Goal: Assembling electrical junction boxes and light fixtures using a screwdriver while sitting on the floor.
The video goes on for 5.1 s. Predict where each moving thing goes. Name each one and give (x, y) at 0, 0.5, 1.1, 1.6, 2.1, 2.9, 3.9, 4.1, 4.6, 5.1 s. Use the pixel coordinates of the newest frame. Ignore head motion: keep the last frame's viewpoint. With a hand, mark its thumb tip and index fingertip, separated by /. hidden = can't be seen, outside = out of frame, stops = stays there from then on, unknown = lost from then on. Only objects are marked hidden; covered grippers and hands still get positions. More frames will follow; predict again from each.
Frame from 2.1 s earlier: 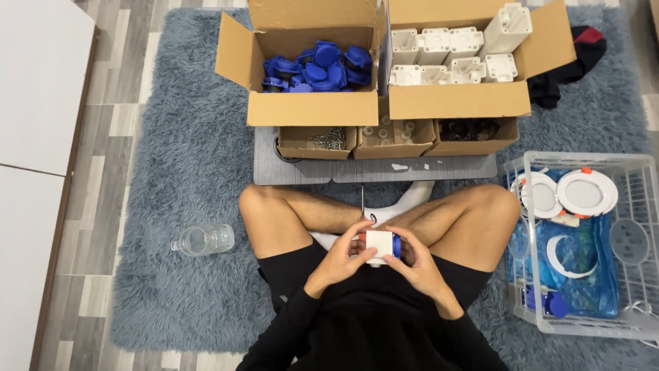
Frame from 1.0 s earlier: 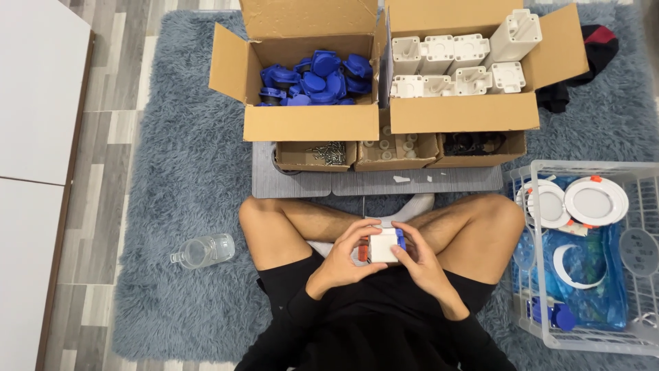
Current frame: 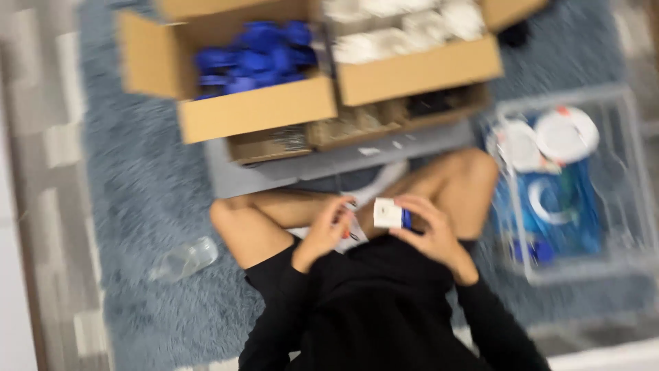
assembled white junction box with blue cap: (391, 214) (591, 235) (582, 274) (554, 272) (569, 262) hidden (562, 262) stops
blue socket cover with black insert: hidden hidden hidden hidden hidden (270, 59) (287, 92) (319, 166) (329, 172) (335, 168)
black rubber gasket: hidden hidden hidden hidden hidden hidden hidden hidden (430, 100) (415, 145)
left hand: (351, 214)/(354, 199) (350, 211)/(346, 199) (351, 218)/(347, 207) (353, 213)/(349, 203) (352, 210)/(347, 199) (286, 66)/(273, 39) (289, 113)/(281, 76) (320, 180)/(318, 146) (335, 182)/(347, 170) (344, 181)/(343, 164)
right hand: (394, 232)/(398, 205) (558, 243)/(590, 229) (573, 274)/(594, 265) (544, 248)/(552, 240) (516, 249)/(524, 248) (502, 149)/(507, 133) (427, 94)/(426, 84) (438, 103)/(434, 98) (444, 107)/(429, 93) (419, 151)/(415, 142)

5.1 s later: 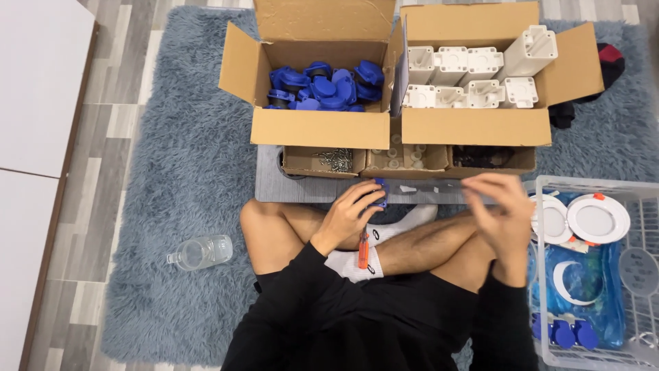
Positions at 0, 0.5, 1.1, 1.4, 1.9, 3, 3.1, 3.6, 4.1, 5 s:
blue socket cover with black insert: (378, 193) (378, 189) (378, 189) (378, 189) (380, 192) (381, 196) (382, 195) (380, 196) (380, 195) (386, 219)
black rubber gasket: (463, 187) (392, 215) (383, 211) (385, 204) (381, 194) (381, 198) (382, 197) (380, 197) (380, 196) (386, 221)
left hand: (382, 207)/(385, 191) (381, 219)/(384, 219) (371, 214)/(374, 214) (372, 208)/(378, 208) (369, 199)/(374, 198) (377, 209)/(373, 207) (378, 211)/(371, 201) (379, 208)/(374, 186) (378, 209)/(374, 186) (386, 232)/(382, 209)
right hand: (465, 193)/(465, 183) (401, 217)/(398, 212) (397, 217)/(396, 216) (396, 209)/(395, 206) (393, 198)/(390, 196) (393, 204)/(389, 205) (393, 205)/(389, 205) (393, 205)/(389, 205) (391, 207)/(389, 205) (398, 212)/(396, 206)

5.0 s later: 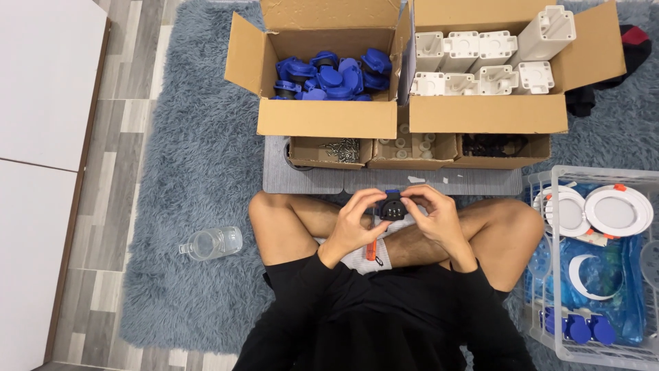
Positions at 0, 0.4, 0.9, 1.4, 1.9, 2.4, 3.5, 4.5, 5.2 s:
blue socket cover with black insert: (391, 207) (385, 224) (380, 235) (372, 230) (365, 231) (368, 227) (394, 246) (373, 247) (363, 245)
black rubber gasket: (391, 209) (385, 225) (380, 236) (372, 230) (365, 231) (372, 230) hidden hidden hidden
white junction box housing: (545, 34) (545, 34) (545, 34) (545, 34) (563, 27) (466, 203) (393, 247) (377, 236) (371, 235)
left hand: (391, 221)/(386, 198) (376, 220)/(378, 216) (370, 230)/(379, 213) (363, 230)/(369, 209) (356, 231)/(360, 211) (370, 232)/(371, 207) (402, 264)/(395, 237) (389, 249)/(381, 217) (377, 241)/(373, 220)
right hand: (403, 201)/(401, 195) (396, 218)/(394, 214) (388, 228)/(387, 222) (518, 97)/(533, 85) (552, 50)/(564, 43) (466, 207)/(478, 176) (385, 252)/(395, 221) (375, 248)/(379, 231) (414, 179)/(413, 158)

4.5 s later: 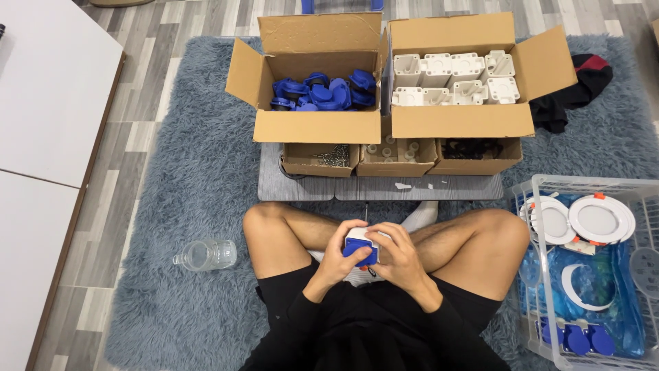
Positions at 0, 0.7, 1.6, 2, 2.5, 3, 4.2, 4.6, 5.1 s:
blue socket cover with black insert: (359, 250) (351, 250) (360, 253) (349, 245) (343, 242) (344, 242) (357, 228) (374, 199) (380, 194)
white junction box housing: (364, 241) (358, 242) (368, 244) (358, 237) (352, 233) (352, 233) (362, 218) (371, 204) (378, 200)
translucent cable grommet: hidden hidden hidden (381, 154) (363, 226) (368, 235) (379, 222) (397, 194) (402, 191)
left hand: (375, 253)/(368, 225) (364, 247)/(361, 229) (374, 255)/(370, 234) (359, 239)/(361, 226) (348, 229)/(352, 219) (349, 230)/(353, 221) (371, 225)/(366, 207) (384, 212)/(374, 184) (388, 214)/(377, 182)
right hand: (363, 254)/(365, 234) (392, 178)/(392, 165) (370, 148)/(389, 153) (394, 162)/(382, 156) (376, 235)/(362, 226) (370, 242)/(367, 238) (384, 226)/(377, 233) (357, 276)/(355, 249) (372, 266)/(366, 259)

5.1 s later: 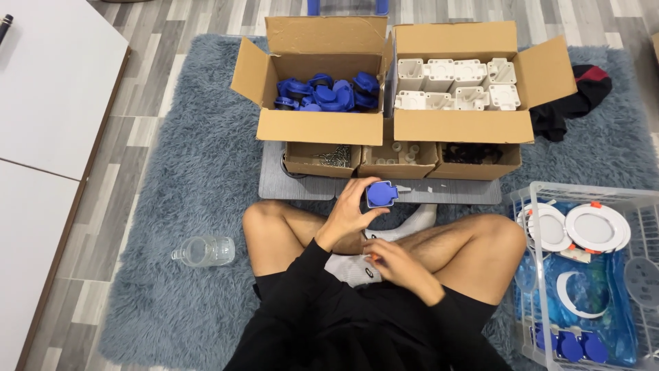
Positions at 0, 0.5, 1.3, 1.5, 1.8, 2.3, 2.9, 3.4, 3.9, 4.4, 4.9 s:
blue socket cover with black insert: (381, 193) (379, 188) (380, 189) (377, 188) (383, 178) stops
white junction box housing: (379, 198) (377, 193) (378, 194) (376, 192) (382, 182) stops
orange-handled screwdriver: (373, 255) (430, 229) (354, 152) (361, 154) (390, 152) (429, 181) (436, 189) (450, 173) (463, 117) (429, 106) (401, 106)
small metal screw: hidden hidden hidden hidden (336, 140) (344, 180) (349, 191) (363, 199) (383, 180) (390, 155) (384, 155)
left hand: (388, 213)/(379, 180) (384, 209)/(373, 177) (384, 204)/(374, 177) (383, 204)/(372, 176) (369, 194)/(360, 176) (343, 190)/(348, 176) (348, 199)/(351, 191) (360, 206)/(364, 202) (392, 192)/(389, 174) (396, 194)/(386, 176) (393, 192)/(384, 176)
right hand: (370, 264)/(365, 257) (448, 249)/(459, 233) (364, 166)/(376, 163) (371, 168)/(382, 164) (408, 172)/(428, 169) (451, 199)/(470, 191) (457, 205)/(474, 198) (464, 187)/(487, 160) (478, 139)/(527, 93) (435, 132)/(460, 90) (416, 138)/(418, 92)

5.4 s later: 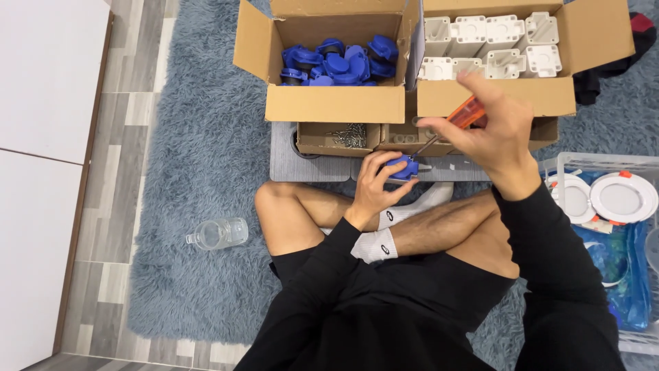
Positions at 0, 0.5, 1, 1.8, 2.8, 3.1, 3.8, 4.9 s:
orange-handled screwdriver: (459, 118) (450, 112) (448, 118) (453, 117) (450, 124) (446, 141) (452, 125) (449, 139)
right hand: (423, 116)/(464, 73) (445, 130)/(446, 71) (421, 112)/(445, 71) (421, 105)/(455, 66) (421, 118)/(449, 84) (449, 151)/(435, 88) (415, 128)/(449, 90) (449, 149)/(437, 110)

